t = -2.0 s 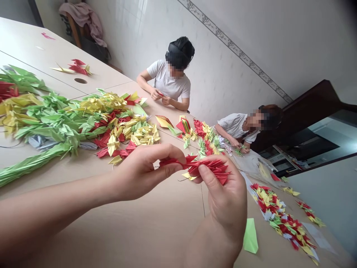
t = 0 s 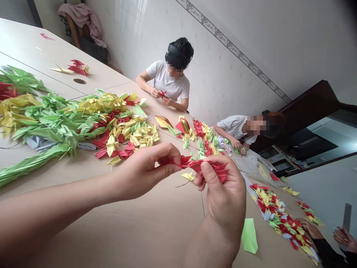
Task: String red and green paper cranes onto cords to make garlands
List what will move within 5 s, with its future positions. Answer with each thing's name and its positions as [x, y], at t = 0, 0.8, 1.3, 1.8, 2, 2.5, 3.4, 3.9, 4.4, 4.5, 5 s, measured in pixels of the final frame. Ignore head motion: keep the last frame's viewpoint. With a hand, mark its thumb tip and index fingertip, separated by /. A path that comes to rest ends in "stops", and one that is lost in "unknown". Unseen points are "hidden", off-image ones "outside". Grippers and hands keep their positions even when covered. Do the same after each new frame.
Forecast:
string of red paper cranes: [198, 166] [192, 165] [196, 166] [193, 166] [193, 166] [192, 166] [190, 164] [189, 163] [193, 165] [192, 166] [190, 167]
left hand: [179, 165]/[175, 169] [181, 164]/[173, 163] [181, 167]/[188, 164] [181, 167]/[182, 167] [183, 167]/[184, 167] [181, 170]/[183, 169] [181, 166]/[183, 160] [182, 169]/[191, 158] [181, 170]/[190, 170] [181, 170]/[189, 169] [182, 170]/[183, 164]
right hand: [203, 161]/[203, 163] [193, 166]/[190, 151] [204, 163]/[204, 154] [202, 161]/[204, 157] [204, 159]/[204, 159] [203, 160]/[206, 160] [208, 162]/[203, 150] [208, 163]/[207, 145] [206, 160]/[204, 159] [202, 162]/[201, 160] [203, 160]/[203, 157]

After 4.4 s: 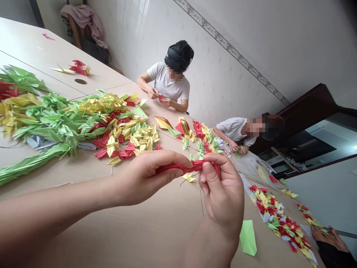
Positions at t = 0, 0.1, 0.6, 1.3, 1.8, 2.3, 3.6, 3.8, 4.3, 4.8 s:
string of red paper cranes: [192, 166] [191, 167] [190, 168] [189, 169] [185, 167] [185, 165] [186, 169] [187, 169] [182, 165] [171, 175]
left hand: [181, 171]/[190, 171] [181, 171]/[189, 170] [181, 171]/[183, 165] [182, 173]/[184, 164] [183, 170]/[185, 158] [182, 169]/[183, 159] [183, 172]/[185, 164] [183, 173]/[184, 164] [182, 168]/[183, 164] [180, 165]/[176, 163]
right hand: [205, 162]/[203, 160] [201, 163]/[200, 162] [203, 162]/[203, 159] [198, 164]/[197, 161] [203, 163]/[200, 145] [203, 164]/[207, 153] [203, 167]/[205, 165] [205, 165]/[204, 164] [199, 161]/[195, 151] [180, 167]/[177, 157]

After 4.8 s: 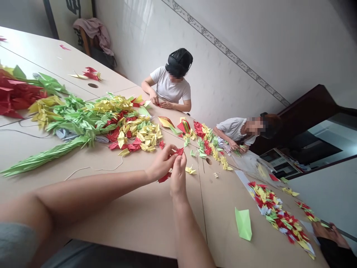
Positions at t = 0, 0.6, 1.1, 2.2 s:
string of red paper cranes: [173, 162] [171, 171] [201, 169] [210, 148]
left hand: [180, 153]/[177, 152] [174, 164]/[172, 164] [176, 170]/[176, 167] [173, 169]/[175, 172]
right hand: [180, 154]/[178, 149] [175, 161]/[170, 166] [203, 160]/[199, 164] [212, 143]/[215, 144]

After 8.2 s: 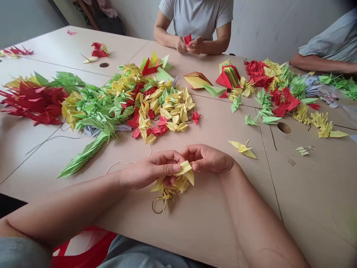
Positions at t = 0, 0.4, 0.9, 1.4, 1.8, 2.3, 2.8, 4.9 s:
string of yellow paper cranes with ring: [174, 181] [175, 158] [178, 154] [176, 152] [169, 160] [111, 146] [70, 112] [47, 106]
left hand: [185, 169]/[185, 170] [178, 152]/[181, 153] [176, 152]/[180, 154] [175, 152]/[179, 153] [174, 153]/[176, 153] [133, 122]/[124, 124] [94, 110]/[94, 105] [155, 244]/[173, 235]
right hand: [194, 169]/[182, 163] [193, 153]/[184, 154] [196, 151]/[188, 151] [197, 151]/[187, 149] [198, 143]/[185, 137] [195, 137]/[186, 134] [194, 139]/[186, 134] [193, 140]/[186, 134]

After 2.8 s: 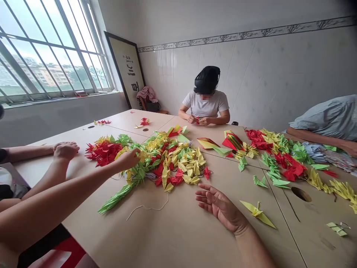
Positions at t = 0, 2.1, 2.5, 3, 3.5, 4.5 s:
string of yellow paper cranes with ring: [133, 162] [124, 159] stops
left hand: [141, 160]/[141, 157] [178, 254]/[189, 254] [156, 170]/[158, 171] [151, 166]/[154, 166] [151, 168]/[153, 169] [162, 157]/[165, 153]

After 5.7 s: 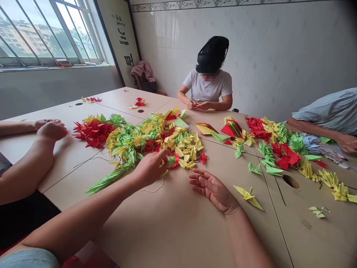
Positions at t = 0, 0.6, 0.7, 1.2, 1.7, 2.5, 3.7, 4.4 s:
string of green paper cranes: [167, 159] [165, 187] stops
left hand: [167, 164]/[170, 158] [141, 164]/[150, 159] [140, 164]/[149, 158] [137, 162]/[151, 156] [138, 156]/[144, 158] [134, 155]/[139, 158] [135, 152]/[136, 155] [128, 163]/[127, 169]
right hand: [199, 176]/[194, 171] [187, 187]/[185, 176] [178, 196]/[177, 179] [169, 200]/[165, 190] [171, 198]/[166, 193] stops

